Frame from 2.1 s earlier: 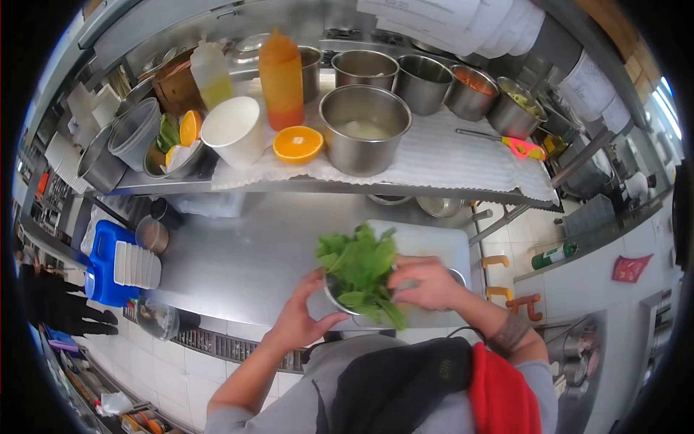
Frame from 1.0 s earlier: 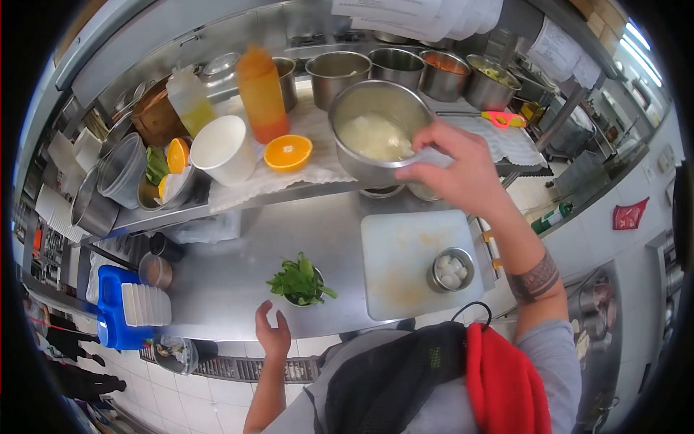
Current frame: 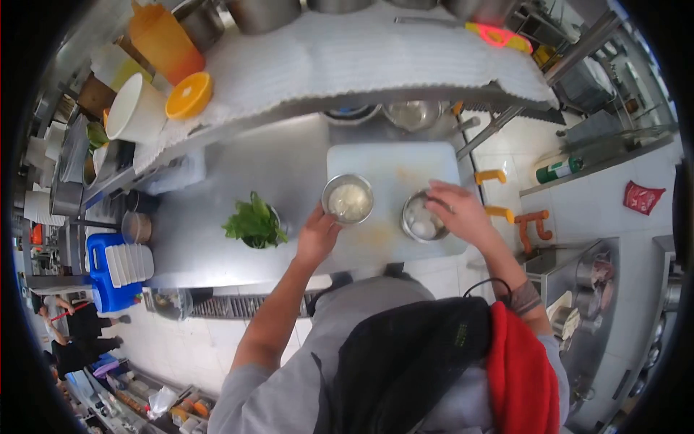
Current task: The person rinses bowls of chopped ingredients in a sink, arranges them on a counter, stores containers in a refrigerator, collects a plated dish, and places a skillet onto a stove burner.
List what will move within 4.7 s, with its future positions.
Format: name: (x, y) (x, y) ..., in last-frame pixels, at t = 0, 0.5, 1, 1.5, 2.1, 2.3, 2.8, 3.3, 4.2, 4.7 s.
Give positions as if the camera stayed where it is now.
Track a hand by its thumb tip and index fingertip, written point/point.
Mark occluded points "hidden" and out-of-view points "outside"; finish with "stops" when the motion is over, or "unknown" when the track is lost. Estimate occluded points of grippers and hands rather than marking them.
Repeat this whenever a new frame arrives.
steel pot of chopped cabbage: outside outside outside (512, 156) (450, 159) (439, 167) stops
steel pot of shredded carrots: (480, 9) (480, 9) (480, 9) (480, 9) (480, 9) (480, 9) outside outside (488, 48) (549, 154)
steel pot with dark green contents: outside outside outside outside outside outside outside outside (458, 106) (528, 196)
left hand: (338, 226)/(336, 218) (325, 234)/(321, 214) (319, 260)/(316, 250) (277, 252)/(280, 252) (253, 244)/(253, 250) (252, 250)/(252, 257) (252, 252)/(254, 259) (253, 252)/(254, 259) (267, 28)/(228, 0) (273, 17)/(245, 15)
right hand: (432, 207)/(430, 194) (507, 4)/outside outside (551, 207)/(564, 193) (453, 192)/(460, 187) (463, 200)/(464, 194) outside outside (523, 129)/(552, 89) (567, 218)/(589, 188)

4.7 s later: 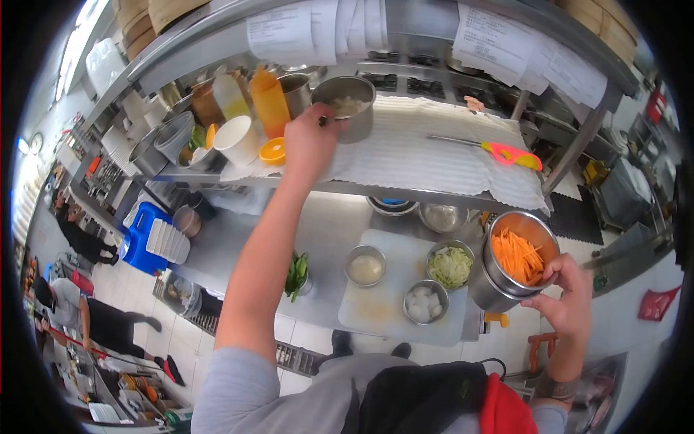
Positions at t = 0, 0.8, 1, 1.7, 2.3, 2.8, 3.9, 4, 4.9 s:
steel pot of tofu in water: (365, 266) (365, 266) (365, 266) (365, 266) (361, 248) (368, 280) (370, 299) stops
steel pot of shredded carrots: (520, 252) (367, 291) (355, 307) (366, 308) stops
steel pot with dark green contents: (494, 284) (340, 309) (332, 315) (349, 309) stops
steel pot of pale sliced vegetables: (345, 107) (233, 265) (242, 260) (247, 256) stops
left hand: (342, 124)/(327, 115) (227, 288)/(220, 279) (237, 277)/(232, 272) (286, 320)/(288, 316) (341, 251)/(334, 259) (342, 283)/(335, 288) (359, 305)/(347, 298) (357, 305)/(349, 298) (349, 303)/(342, 304)
right hand: (522, 303)/(547, 277) (364, 322)/(373, 306) (346, 333)/(355, 322) (411, 339)/(415, 336) (449, 308)/(444, 311) (448, 302)/(444, 306) (439, 307)/(440, 306) stops

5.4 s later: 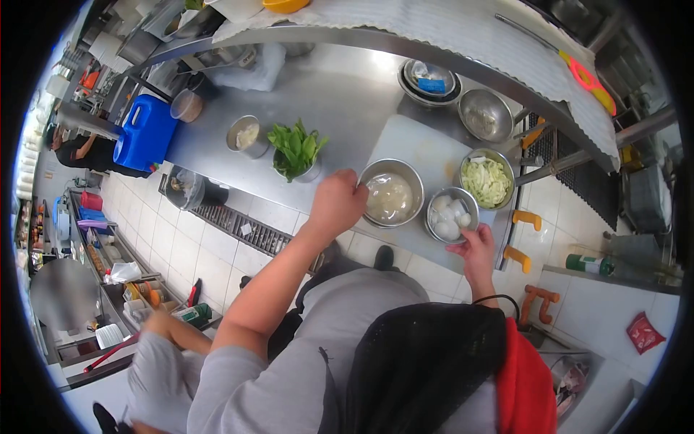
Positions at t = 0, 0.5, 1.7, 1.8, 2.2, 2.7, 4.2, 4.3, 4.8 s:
left hand: (361, 189)/(352, 191) (369, 202)/(354, 190) (236, 145)/(236, 150) (235, 144)/(236, 149) (231, 146)/(233, 151) (353, 208)/(356, 195) (250, 217)/(256, 216) (244, 217)/(249, 217) (241, 185)/(245, 184)
right hand: (465, 230)/(467, 224) (465, 230)/(468, 225) (384, 265)/(391, 263) (373, 273)/(381, 270) (379, 272)/(382, 271) (456, 239)/(458, 242) outside outside outside

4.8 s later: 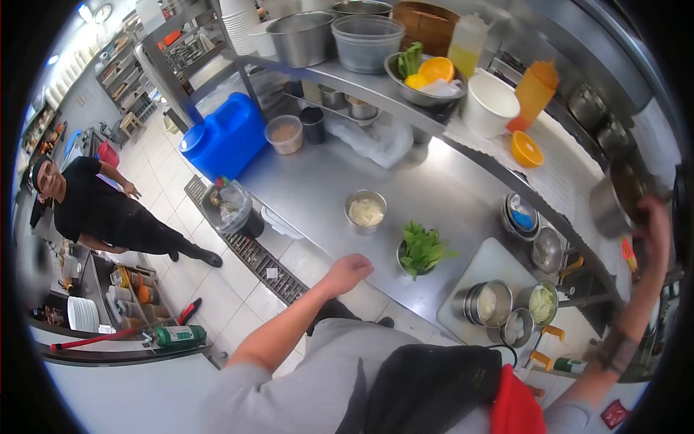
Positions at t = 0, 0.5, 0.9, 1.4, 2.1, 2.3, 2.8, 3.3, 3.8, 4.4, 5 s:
steel pot of tofu in water: (491, 303) (491, 303) (491, 303) (491, 303) (491, 303) (492, 297) (498, 290) (505, 322) outside outside outside
steel pot of chopped cabbage: (540, 303) (540, 303) (540, 303) (540, 303) (543, 303) (542, 304) (540, 312) (532, 384) outside outside outside
stacked steel pots of white round pieces: (516, 328) (516, 328) (516, 328) (516, 328) (513, 326) (513, 326) (508, 333) (491, 397) outside outside outside
steel pot of brown sauce: (618, 202) (350, 208) (292, 169) (292, 162) (292, 162) (292, 162) hidden hidden hidden hidden hidden
left hand: (370, 269)/(368, 267) (322, 265)/(324, 264) (297, 262)/(299, 261) (344, 289)/(340, 289) (481, 300)/(475, 290) (480, 289)/(481, 280) (488, 277)/(495, 273) (501, 306)/(508, 303) outside outside unknown
right hand: (645, 200)/(641, 198) (375, 208)/(379, 215) (305, 172)/(307, 175) (469, 271)/(469, 269) (524, 324)/(529, 317) (524, 325)/(528, 317) (519, 336)/(523, 327) (501, 403)/(508, 397) outside outside outside

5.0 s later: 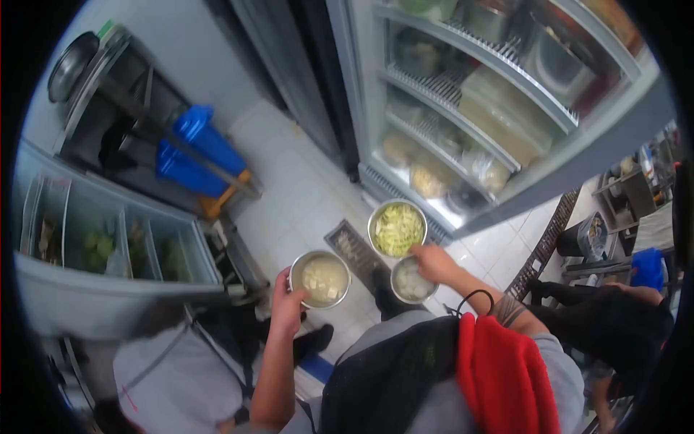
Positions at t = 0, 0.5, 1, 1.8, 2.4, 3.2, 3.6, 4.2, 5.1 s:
steel pot of tofu in water: (320, 279) (318, 115) (329, 79) (344, 71) (343, 65) (280, 83) (305, 76) (299, 80) (355, 77)
steel pot of chopped cabbage: (398, 229) (391, 177) (347, 189) (323, 191) (323, 190) (302, 198) (305, 177) outside outside
steel pot of shredded carrots: hidden hidden (326, 114) (348, 97) (344, 90) hidden hidden hidden hidden
stacked steel pots of white round pieces: (414, 279) (390, 225) (306, 211) (287, 199) (286, 198) (273, 200) (273, 184) outside hidden
glass refrigerator door: (483, 114) (483, 114) (483, 114) (485, 50) (467, 31) (455, 151) (614, 20) stops
left hand: (306, 294)/(296, 268) (307, 128)/(321, 104) (327, 75)/(351, 64) (339, 64)/(362, 53) (336, 58)/(358, 47) (286, 84)/(311, 87) (303, 77)/(323, 80) (301, 81)/(321, 86) (345, 78)/(361, 80)
right hand: (421, 264)/(413, 255) (402, 218)/(397, 207) (322, 214)/(330, 208) (295, 206)/(305, 203) (294, 204)/(305, 199) (272, 207)/(282, 205) (270, 191)/(281, 187) outside unknown

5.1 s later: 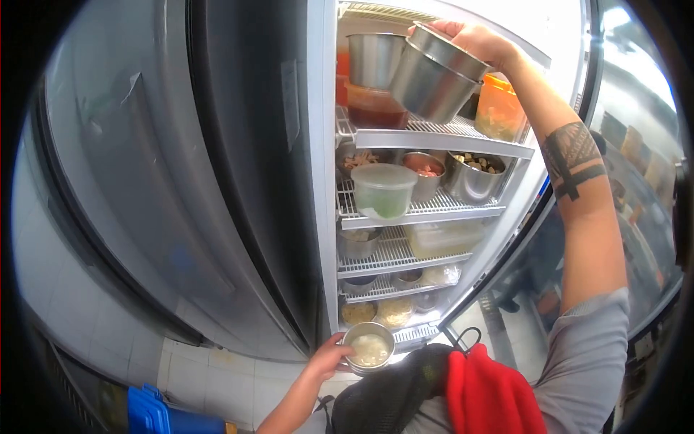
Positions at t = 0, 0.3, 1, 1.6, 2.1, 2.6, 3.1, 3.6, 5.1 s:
steel pot of tofu in water: (368, 346) (339, 357) (356, 331) (488, 122) (482, 70) (466, 83) (466, 83) (466, 83) hidden
steel pot of shredded carrots: hidden hidden (354, 361) (482, 157) (479, 87) (465, 99) (465, 99) (465, 99) hidden
steel pot with dark green contents: hidden hidden hidden (474, 187) (474, 114) (462, 119) (462, 119) (462, 119) hidden
stacked steel pots of white round pieces: (436, 74) (463, 96) (426, 97) (426, 97) (426, 97) (426, 97) (426, 97) (426, 97) hidden
left hand: (354, 352)/(351, 337) (327, 362)/(327, 347) (341, 331)/(342, 319) (483, 105)/(470, 119) (481, 63)/(473, 70) (470, 124)/(453, 84) (472, 126)/(453, 92) (473, 127)/(455, 125) (577, 346)/(575, 343)
right hand: (439, 55)/(417, 37) (469, 73)/(460, 66) (463, 83)/(458, 89) (502, 178)/(535, 114) (490, 101)/(511, 71) (500, 117)/(515, 102) (498, 120)/(503, 109) (514, 171)/(516, 160) (578, 390)/(574, 396)

